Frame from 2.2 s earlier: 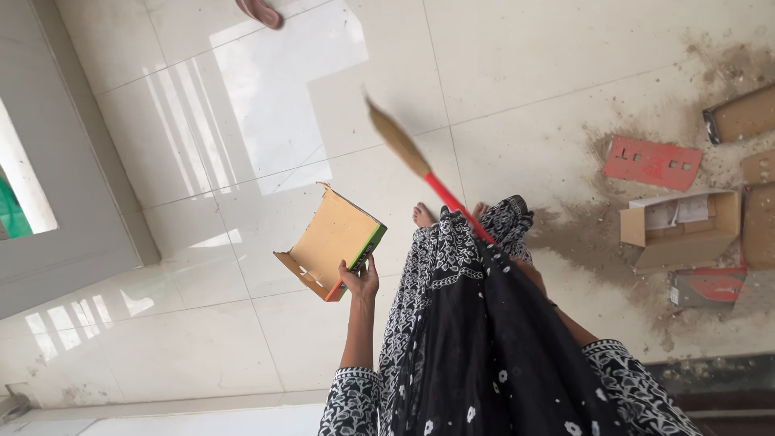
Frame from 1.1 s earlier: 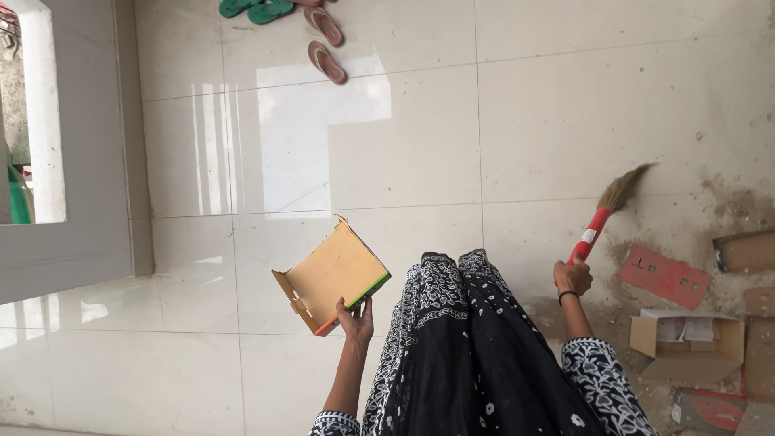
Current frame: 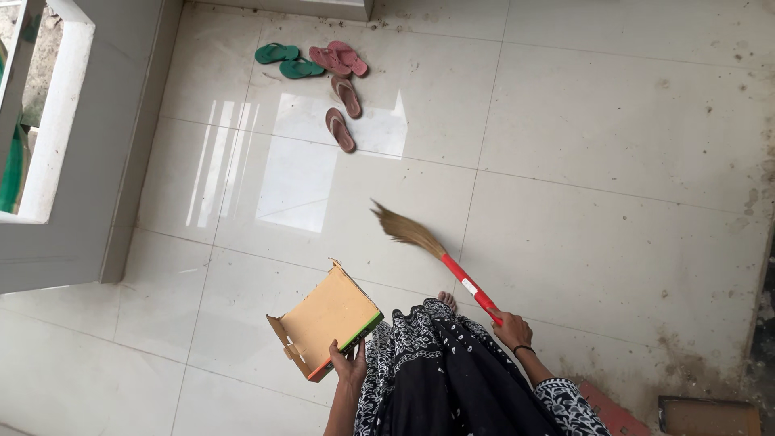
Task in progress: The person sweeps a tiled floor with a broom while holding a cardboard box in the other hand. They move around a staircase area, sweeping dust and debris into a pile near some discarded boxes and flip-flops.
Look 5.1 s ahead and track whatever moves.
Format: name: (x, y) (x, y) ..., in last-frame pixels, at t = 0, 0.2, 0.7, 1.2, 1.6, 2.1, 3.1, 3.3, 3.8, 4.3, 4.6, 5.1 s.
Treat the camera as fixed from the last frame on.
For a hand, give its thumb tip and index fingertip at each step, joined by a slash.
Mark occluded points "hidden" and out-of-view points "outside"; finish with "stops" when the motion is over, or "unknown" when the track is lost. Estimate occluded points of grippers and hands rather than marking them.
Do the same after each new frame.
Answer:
grass broom with red handle: (446, 258) (497, 216) (409, 167) (418, 108) (445, 6) outside outside outside outside outside outside outside
open cardboard box with green and orange edge: (327, 321) (335, 287) (316, 220) (325, 135) (341, 79) (346, 44) outside outside outside outside outside (283, 32)
left hand: (329, 334)/(341, 330) (338, 301)/(349, 297) (319, 226)/(332, 223) (328, 146)/(339, 149) (346, 90)/(356, 95) (351, 51)/(361, 59) outside outside outside outside outside/(303, 1) (288, 37)/(301, 41)
right hand: (487, 320)/(486, 303) (505, 281)/(514, 263) (460, 230)/(456, 216) (474, 131)/(463, 127) (483, 58)/(482, 47) (480, 31)/(481, 21) outside outside outside outside outside (425, 22)/(416, 14)

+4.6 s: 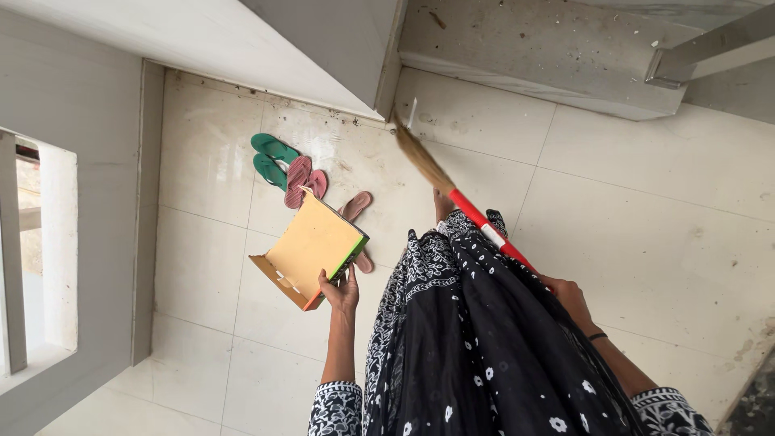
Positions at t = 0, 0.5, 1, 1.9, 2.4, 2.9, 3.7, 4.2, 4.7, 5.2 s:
grass broom with red handle: (457, 196) (385, 254) (381, 227) (380, 233) (387, 242) (394, 255) (449, 289) (450, 280) (459, 230) (509, 194)
open cardboard box with green and orange edge: (309, 251) (312, 302) (298, 275) (302, 266) (308, 273) (319, 272) (345, 269) (366, 261) (378, 246) (404, 184)
left hand: (320, 270)/(331, 261) (319, 315)/(330, 306) (308, 298)/(319, 288) (309, 288)/(320, 279) (312, 296)/(323, 289) (321, 295)/(331, 289) (347, 287)/(359, 281) (368, 280)/(379, 272) (379, 265)/(390, 258) (401, 203)/(406, 204)
right hand: (536, 292)/(531, 274) (466, 322)/(456, 304) (401, 316)/(404, 293) (398, 299)/(400, 278) (408, 298)/(410, 280) (421, 309)/(423, 294) (476, 339)/(475, 320) (484, 345)/(479, 327) (476, 320)/(475, 299) (476, 274)/(489, 256)

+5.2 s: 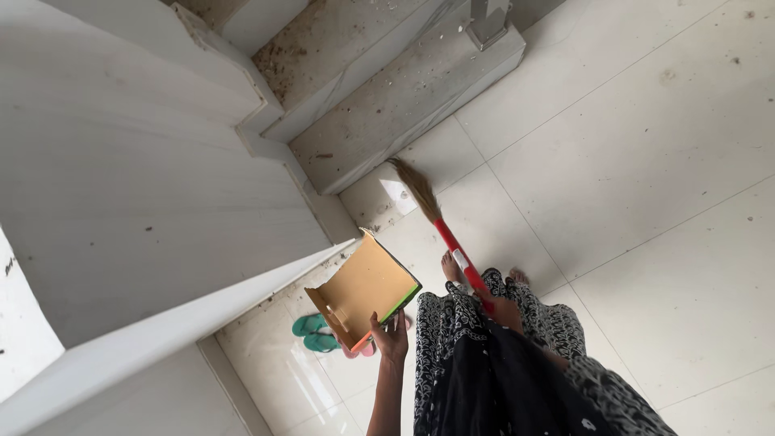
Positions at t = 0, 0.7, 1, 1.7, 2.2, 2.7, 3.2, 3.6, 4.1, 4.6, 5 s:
grass broom with red handle: (441, 226) (461, 204) (456, 273) (498, 196) (590, 128) (567, 181) (667, 88) (589, 191) (703, 110) (644, 139) (701, 107)
open cardboard box with green and orange edge: (363, 292) (349, 239) (367, 225) (390, 200) (437, 169) (486, 135) (487, 134) (497, 122) (499, 90) (531, 18) (532, 6)
left hand: (371, 308)/(380, 302) (350, 257)/(361, 255) (366, 243)/(376, 241) (387, 213)/(396, 214) (433, 187)/(437, 189) (485, 152)/(485, 157) (486, 153)/(484, 156) (496, 140)/(493, 146) (494, 104)/(491, 113) (511, 30)/(511, 45) (518, 10)/(520, 29)
right hand: (478, 305)/(474, 282) (465, 305)/(474, 284) (485, 314)/(483, 297) (502, 297)/(508, 275) (585, 196)/(594, 182) (604, 255)/(599, 241) (620, 184)/(634, 170) (633, 264)/(623, 247) (640, 204)/(654, 193) (621, 208)/(631, 204) (602, 181)/(626, 196)

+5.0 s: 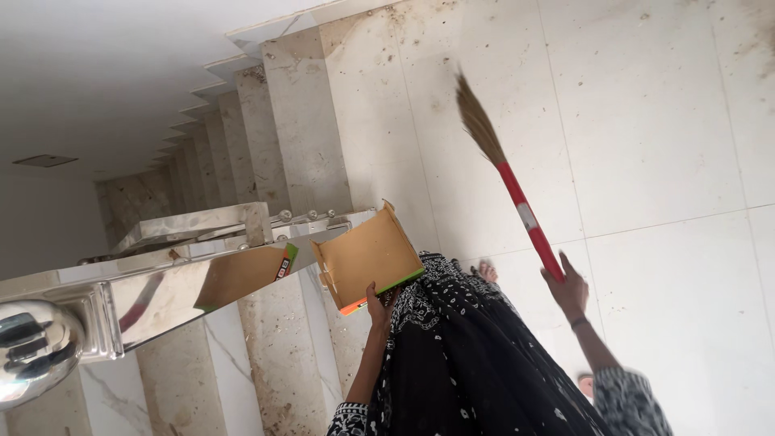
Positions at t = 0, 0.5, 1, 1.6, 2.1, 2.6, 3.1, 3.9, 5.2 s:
grass broom with red handle: (505, 171) (585, 308) (563, 120) (596, 259) (581, 142) (492, 331) (502, 215) (504, 386) (609, 343)
open cardboard box with green and orange edge: (369, 259) (404, 236) (393, 178) (382, 156) (390, 91) (444, 78) (467, 87) (472, 103) (534, 153)
left hand: (369, 275)/(380, 270) (399, 252)/(411, 253) (388, 199)/(392, 202) (377, 174)/(383, 181) (379, 108)/(383, 117) (428, 88)/(430, 97) (455, 91)/(451, 105) (459, 106)/(454, 118) (521, 164)/(508, 172)
right hand: (539, 268)/(558, 250) (540, 338)/(548, 345) (547, 203)/(565, 195) (564, 243)/(572, 252) (525, 223)/(547, 224) (454, 297)/(446, 306) (438, 234)/(448, 244) (463, 334)/(463, 345) (552, 326)/(553, 332)

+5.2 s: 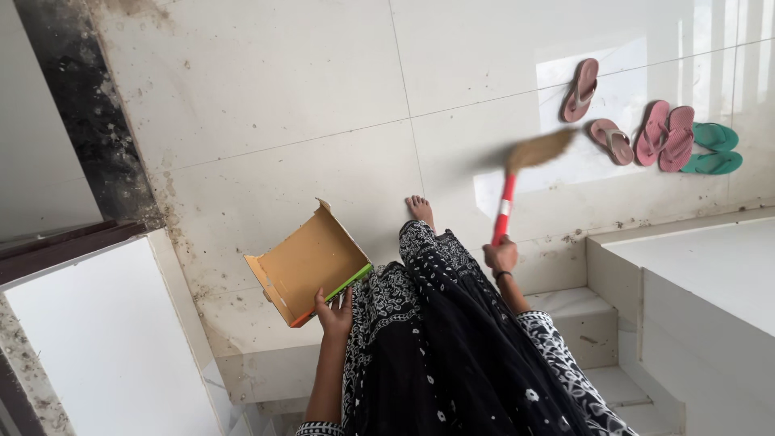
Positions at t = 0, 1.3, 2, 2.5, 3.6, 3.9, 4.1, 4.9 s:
grass broom with red handle: (510, 182) (578, 82) (510, 129) (463, 131) (482, 121) (400, 123) (417, 131) (286, 172)
open cardboard box with green and orange edge: (308, 264) (333, 197) (341, 190) (336, 214) (325, 226) (322, 232) (321, 237) (290, 356)
left hand: (316, 286)/(327, 284) (343, 225)/(350, 227) (351, 218)/(360, 220) (346, 238)/(355, 237) (339, 252)/(351, 252) (334, 256)/(344, 255) (331, 261)/(341, 258) (306, 367)/(314, 352)
right hand: (485, 244)/(494, 238) (539, 153)/(548, 150) (514, 242)/(537, 227) (489, 214)/(494, 194) (495, 198)/(502, 181) (463, 188)/(465, 163) (497, 221)/(501, 193) (351, 205)/(358, 191)

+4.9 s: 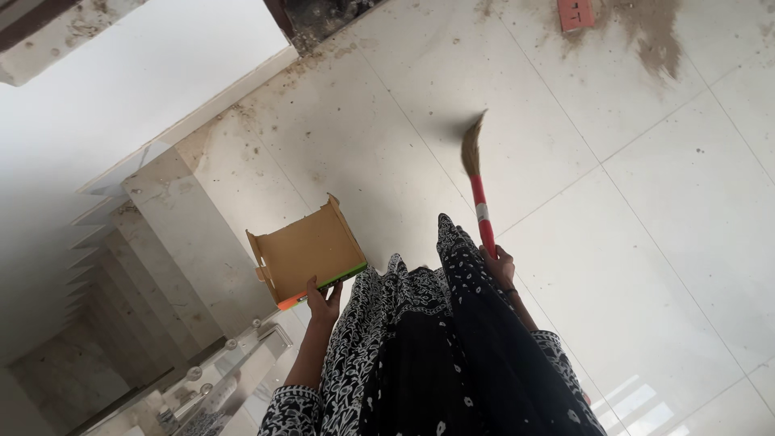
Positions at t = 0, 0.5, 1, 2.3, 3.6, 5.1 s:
grass broom with red handle: (477, 184) (297, 219) (326, 199) (283, 90) (94, 184) (122, 200)
open cardboard box with green and orange edge: (308, 252) (237, 267) (215, 281) (178, 231) (30, 249) (54, 185)
left hand: (310, 272)/(319, 271) (245, 287)/(257, 284) (223, 299)/(236, 298) (187, 245)/(203, 243) (42, 258)/(63, 250) (59, 203)/(79, 199)
right hand: (479, 248)/(486, 246) (383, 272)/(387, 268) (365, 250)/(372, 229) (289, 167)/(301, 143) (151, 242)/(144, 227) (144, 247)/(144, 225)

